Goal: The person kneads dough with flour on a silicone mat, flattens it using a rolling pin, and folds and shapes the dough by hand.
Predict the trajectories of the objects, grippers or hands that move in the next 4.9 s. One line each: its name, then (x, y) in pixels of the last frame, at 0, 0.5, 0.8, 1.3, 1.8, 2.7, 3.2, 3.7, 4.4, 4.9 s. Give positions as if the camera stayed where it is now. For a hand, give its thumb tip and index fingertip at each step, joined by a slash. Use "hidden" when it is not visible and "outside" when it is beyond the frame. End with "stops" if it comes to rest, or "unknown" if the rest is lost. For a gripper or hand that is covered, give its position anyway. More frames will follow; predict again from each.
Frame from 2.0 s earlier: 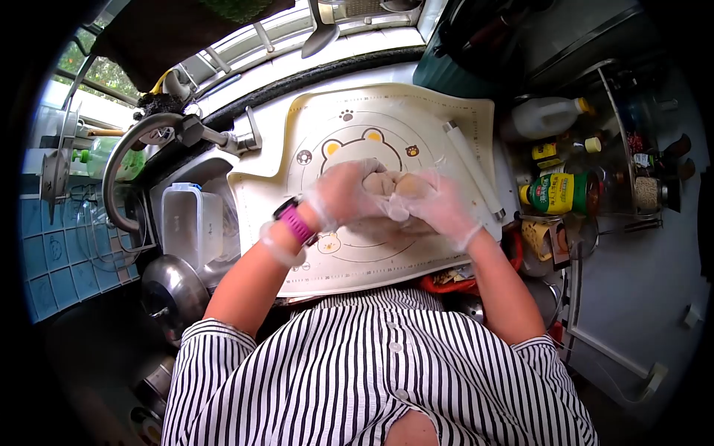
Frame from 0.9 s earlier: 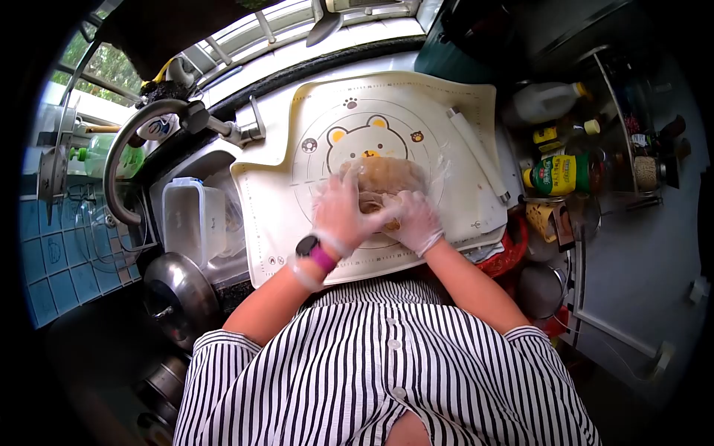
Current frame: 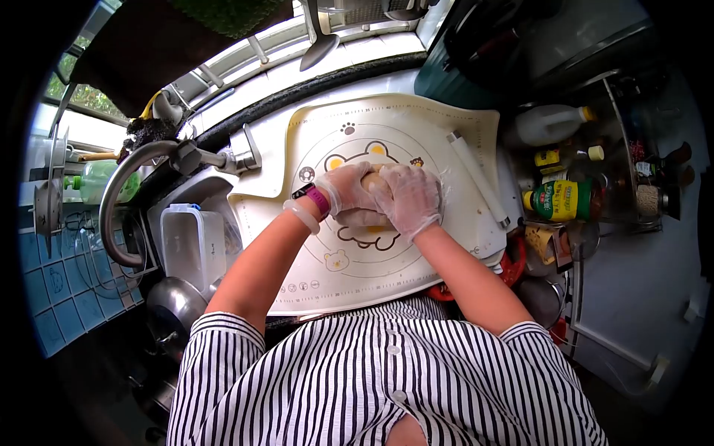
brown dough: (379, 198) (385, 192) (385, 181) (381, 200) (385, 226) (383, 230) (373, 190) (381, 221) (376, 193) (374, 243)
left hand: (383, 206)/(371, 171) (386, 177)/(393, 154) (382, 131)/(375, 139) (387, 189)/(377, 190) (386, 224)/(380, 200) (402, 252)/(381, 216) (366, 133)/(351, 114) (389, 240)/(373, 203) (384, 212)/(354, 162) (345, 195)/(336, 185)
right hand: (372, 192)/(382, 170) (389, 162)/(395, 167) (388, 133)/(393, 124) (384, 207)/(385, 190) (384, 234)/(381, 204) (382, 264)/(377, 226) (365, 148)/(370, 141) (375, 245)/(374, 217) (397, 212)/(383, 176) (397, 235)/(406, 189)

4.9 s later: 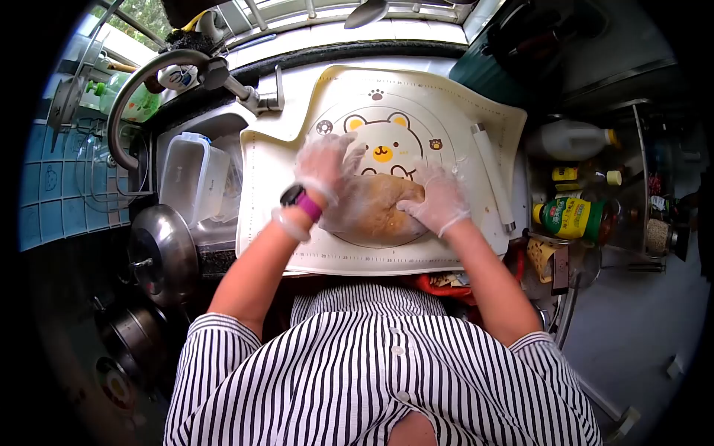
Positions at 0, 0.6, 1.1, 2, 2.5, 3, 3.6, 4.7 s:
brown dough: (375, 209) (382, 170) (368, 213) (368, 190) (376, 203) (374, 205) (377, 208) (360, 201)
left hand: (358, 151)/(352, 141) (382, 127)/(362, 134) (381, 252)/(364, 208) (380, 219)/(373, 174) (375, 242)/(375, 198) (394, 201)/(378, 170) (350, 163)/(329, 138) (329, 171)/(309, 172)
right hand: (401, 205)/(420, 164) (376, 181)/(378, 146) (369, 265)/(374, 214) (369, 228)/(378, 176) (387, 245)/(392, 199) (438, 190)/(448, 152) (490, 200)/(504, 183) (476, 244)/(506, 219)

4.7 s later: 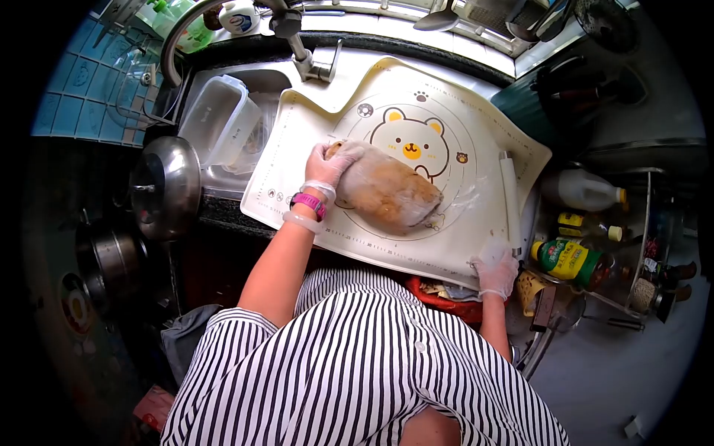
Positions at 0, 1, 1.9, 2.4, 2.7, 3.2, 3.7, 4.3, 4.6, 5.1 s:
brown dough: (383, 186) (383, 190) (393, 191) (386, 199) (390, 196) (406, 191) (413, 181) stops
white rolling pin: (511, 203) (511, 203) (511, 203) (511, 203) (511, 203) (510, 198) (423, 171) (435, 161) (441, 153) (448, 149)
left hand: (361, 151)/(339, 147) (388, 192)/(386, 189) (399, 168)/(396, 137) (388, 200)/(375, 168) (391, 200)/(376, 173) (396, 209)/(374, 190) (405, 158)/(410, 115) (446, 135)/(451, 114) (452, 119)/(459, 99) (446, 126)/(453, 109)
right hand: (473, 261)/(506, 246) (423, 195)/(437, 180) (431, 214)/(463, 187) (396, 197)/(411, 188) (414, 191)/(412, 165) (499, 209)/(521, 204) (427, 208)/(448, 178) (466, 159)/(484, 142) (475, 146)/(488, 133) (472, 162)/(483, 147)

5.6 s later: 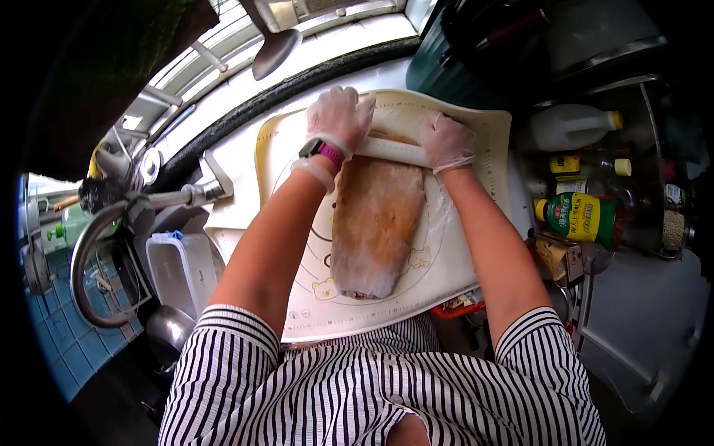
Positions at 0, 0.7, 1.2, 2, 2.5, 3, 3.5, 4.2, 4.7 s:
white rolling pin: (393, 151) (385, 206) (382, 145) (376, 256) (363, 272) (364, 278) (362, 282) (360, 310) (366, 335)
left hand: (372, 99)/(352, 103) (363, 186)/(355, 154) (362, 87)/(353, 77) (338, 178)/(326, 200) (332, 217)/(319, 189) (342, 249)/(335, 217) (327, 241)/(334, 216) (333, 304)/(332, 279) (333, 327)/(332, 310)
right hand: (427, 120)/(429, 124) (416, 197)/(428, 165) (416, 120)/(416, 118) (426, 237)/(431, 238) (406, 237)/(411, 245) (407, 246)/(416, 253) (403, 265)/(406, 268) (388, 312)/(399, 292) (402, 327)/(401, 310)

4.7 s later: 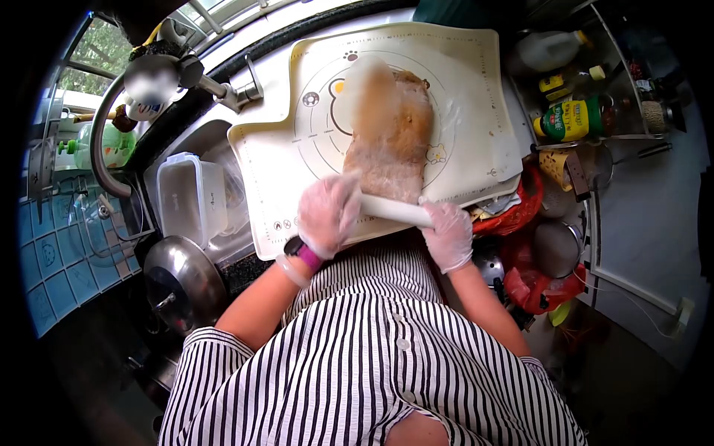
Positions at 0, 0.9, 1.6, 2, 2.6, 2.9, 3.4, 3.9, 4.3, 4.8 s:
white rolling pin: (390, 210) (393, 111) (391, 149) (393, 132) (398, 100) (398, 76) (391, 60) (400, 84) (393, 61) (392, 59)
left hand: (357, 196)/(358, 174) (373, 62)/(363, 44) (365, 147)/(359, 125) (380, 136)/(365, 98) (389, 105)/(379, 68) (388, 57)/(380, 36) (379, 23)/(362, 30) (391, 92)/(373, 59) (387, 42)/(376, 18) (378, 35)/(374, 24)
right hand: (423, 227)/(422, 200) (420, 76)/(429, 57) (420, 167)/(429, 130) (406, 143)/(431, 106) (403, 111)/(417, 77) (405, 62)/(409, 44) (399, 37)/(403, 38) (410, 97)/(410, 64) (402, 48)/(404, 30) (404, 45)/(403, 26)

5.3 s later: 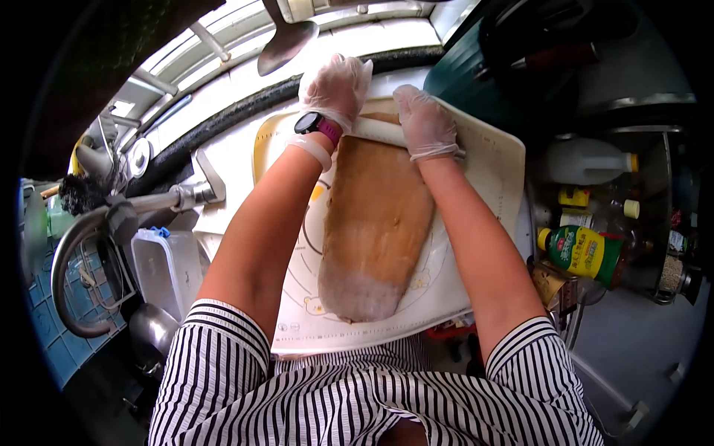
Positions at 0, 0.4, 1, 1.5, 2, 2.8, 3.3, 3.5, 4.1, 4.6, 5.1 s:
white rolling pin: (380, 132) (392, 222) (368, 276) (367, 288) (374, 260) (368, 284) (357, 318) (362, 322) (355, 333) (348, 350) (384, 263)
left hand: (370, 68)/(355, 72) (355, 235)/(347, 194) (340, 261)/(331, 222) (347, 227)/(348, 186) (349, 191)/(353, 164) (346, 236)/(335, 201) (329, 326)/(323, 298) (338, 279)/(326, 241) (337, 324)/(329, 293) (329, 366)/(323, 343) (360, 232)/(362, 196)
right hand: (397, 97)/(399, 90) (418, 244)/(441, 210) (395, 290)/(399, 253) (412, 240)/(421, 208) (418, 209)/(432, 181) (406, 242)/(428, 213) (386, 327)/(405, 302) (405, 271)/(430, 240) (382, 322)/(391, 299) (377, 352)/(373, 339) (409, 262)/(421, 228)

